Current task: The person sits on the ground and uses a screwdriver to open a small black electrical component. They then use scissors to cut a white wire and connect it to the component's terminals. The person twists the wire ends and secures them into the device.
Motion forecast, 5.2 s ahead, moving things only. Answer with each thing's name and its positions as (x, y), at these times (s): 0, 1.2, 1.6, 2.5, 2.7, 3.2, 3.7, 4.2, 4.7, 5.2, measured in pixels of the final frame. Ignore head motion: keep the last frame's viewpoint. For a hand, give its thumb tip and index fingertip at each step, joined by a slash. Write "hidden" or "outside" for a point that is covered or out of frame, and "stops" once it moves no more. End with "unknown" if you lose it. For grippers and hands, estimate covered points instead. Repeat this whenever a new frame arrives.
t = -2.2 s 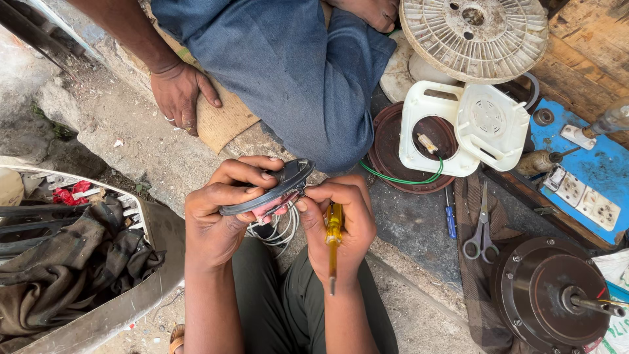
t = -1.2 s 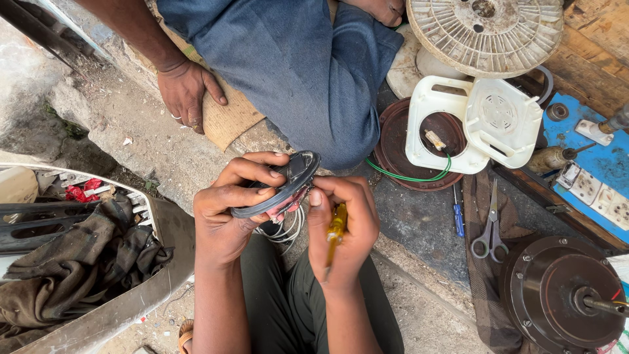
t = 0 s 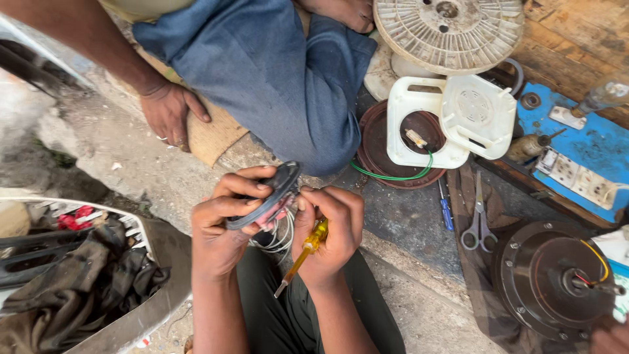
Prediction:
round black electrical component with pink terminals: (267, 199) (307, 193) (303, 189) (293, 181) (299, 179) (293, 171) (283, 165) (277, 164) stops
yellow screwdriver: (305, 254) (374, 193) (371, 189) (363, 208) (370, 205) (378, 202) (347, 186) (351, 185) (343, 186) (342, 185)
left hand: (255, 235)/(258, 212) (330, 232)/(306, 184) (317, 225)/(297, 151) (310, 209)/(277, 150) (313, 212)/(281, 154) (314, 201)/(277, 149) (318, 198)/(243, 137) (313, 201)/(239, 130) (309, 201)/(245, 132) (306, 203)/(245, 132)
right hand: (304, 196)/(310, 187) (343, 184)/(328, 177) (335, 175)/(319, 170) (324, 183)/(317, 176) (333, 179)/(326, 173) (342, 176)/(336, 171) (319, 177)/(316, 172) (315, 178)/(314, 171) (309, 178)/(306, 174) (307, 177)/(305, 176)

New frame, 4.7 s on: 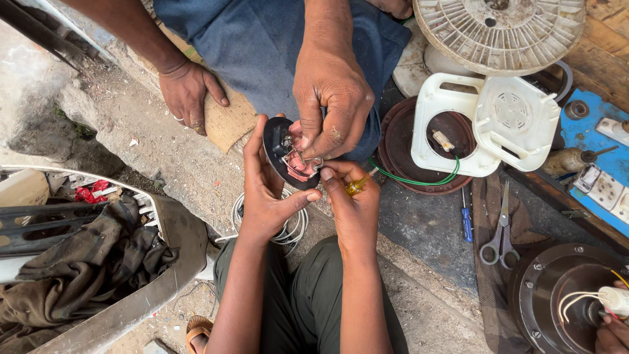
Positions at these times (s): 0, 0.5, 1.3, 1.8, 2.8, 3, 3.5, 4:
round black electrical component with pink terminals: (292, 153) (281, 153) (267, 148) (258, 150) (249, 149) (244, 149) (234, 154) (200, 174)
yellow screwdriver: (359, 184) (358, 182) (350, 183) (348, 183) (350, 180) (350, 180) (352, 181) (372, 180)
left hand: (322, 197)/(261, 116) (319, 198)/(261, 115) (307, 190)/(250, 116) (306, 190)/(250, 114) (308, 189)/(247, 113) (305, 189)/(247, 113) (306, 187)/(246, 116) (301, 197)/(244, 121)
right hand: (324, 171)/(321, 167) (322, 170)/(320, 169) (314, 173)/(312, 172) (311, 174)/(309, 170) (312, 172)/(309, 169) (311, 172)/(309, 168) (311, 174)/(310, 170) (346, 190)/(353, 179)

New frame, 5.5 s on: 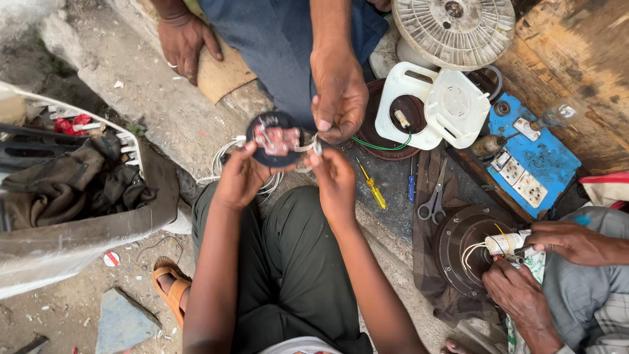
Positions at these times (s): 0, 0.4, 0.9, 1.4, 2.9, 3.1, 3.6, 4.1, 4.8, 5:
round black electrical component with pink terminals: (274, 139) (323, 157) (342, 160) stops
coiled white cable: (246, 167) (241, 159) (254, 152) (237, 151) (245, 153) (245, 153) (249, 151) (249, 149) (254, 156) (252, 152)
left hand: (252, 141)/(279, 127) (315, 146)/(318, 156) (329, 158)/(327, 154) (335, 181)/(331, 178) (340, 177)/(338, 176) (336, 176)/(333, 175) (327, 170)/(323, 172) stops
right hand: (312, 153)/(308, 151) (337, 187)/(338, 188) (346, 187)/(344, 190) (401, 201)/(409, 191) (342, 183)/(340, 175) (345, 181)/(342, 177) (338, 189)/(334, 191) (331, 191)/(330, 192) (331, 195)/(330, 198) (330, 199)/(333, 202)

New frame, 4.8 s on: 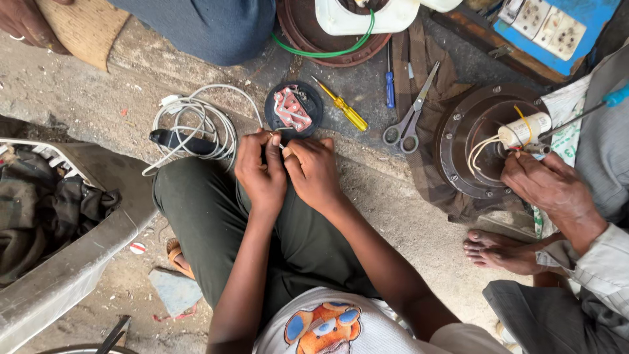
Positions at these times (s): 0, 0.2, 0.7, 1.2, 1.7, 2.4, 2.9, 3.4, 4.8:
grey-handled scissors: (412, 113) (412, 113) (412, 113) (407, 103) (405, 112) (314, 189) (315, 191) (339, 172) (325, 152)
coiled white cable: (197, 131) (194, 127) (210, 128) (200, 123) (185, 126) (179, 132) (181, 130) (176, 128) (182, 127)
left hand: (275, 136)/(270, 138) (270, 134)/(268, 136) (288, 142)/(286, 136) (286, 144)/(285, 131) (291, 144)/(288, 138) (285, 148)/(281, 144) (284, 148)/(282, 142) (283, 147)/(281, 142) (292, 154)/(282, 149)
right hand: (286, 155)/(288, 158) (287, 160)/(292, 162) (293, 147)/(293, 145) (396, 130)/(408, 141) (397, 137)/(407, 141) (327, 213)/(331, 186) (328, 217)/(334, 197) (335, 204)/(352, 195) (343, 175)/(356, 164)

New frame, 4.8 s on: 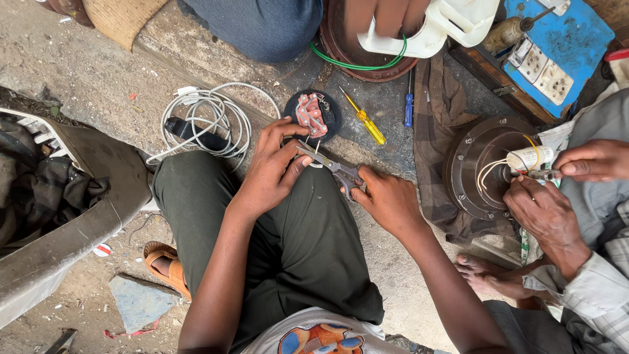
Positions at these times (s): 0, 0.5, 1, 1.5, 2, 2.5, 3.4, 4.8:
grey-handled scissors: (332, 167) (332, 169) (334, 169) (340, 164) (339, 165) (344, 165) (340, 164) (349, 168)
right hand: (351, 191)/(364, 182) (345, 197)/(363, 181) (347, 199)/(364, 180) (349, 195)/(369, 176) (349, 197)/(355, 194) (355, 194)/(364, 197) (353, 195)/(361, 192) (362, 198)/(372, 190)

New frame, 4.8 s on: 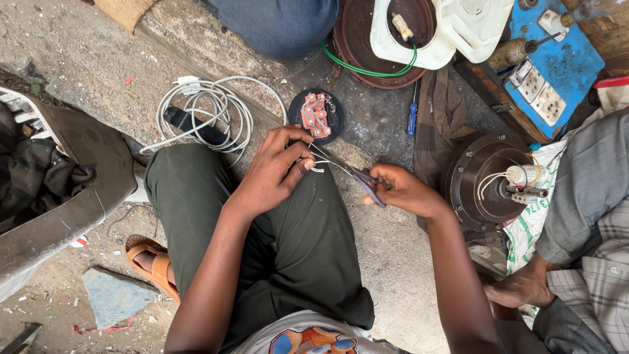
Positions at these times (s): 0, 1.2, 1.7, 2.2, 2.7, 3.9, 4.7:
grey-handled scissors: (351, 171) (333, 175) stops
coiled white cable: (206, 116) (208, 115) (204, 120) (203, 126) (216, 93) (214, 98) (211, 115)
right hand: (362, 202)/(371, 194) (341, 208)/(363, 189) (344, 203)/(361, 185) (342, 205)/(363, 187) (344, 208)/(363, 187) (343, 209)/(362, 190) (344, 210)/(366, 193)

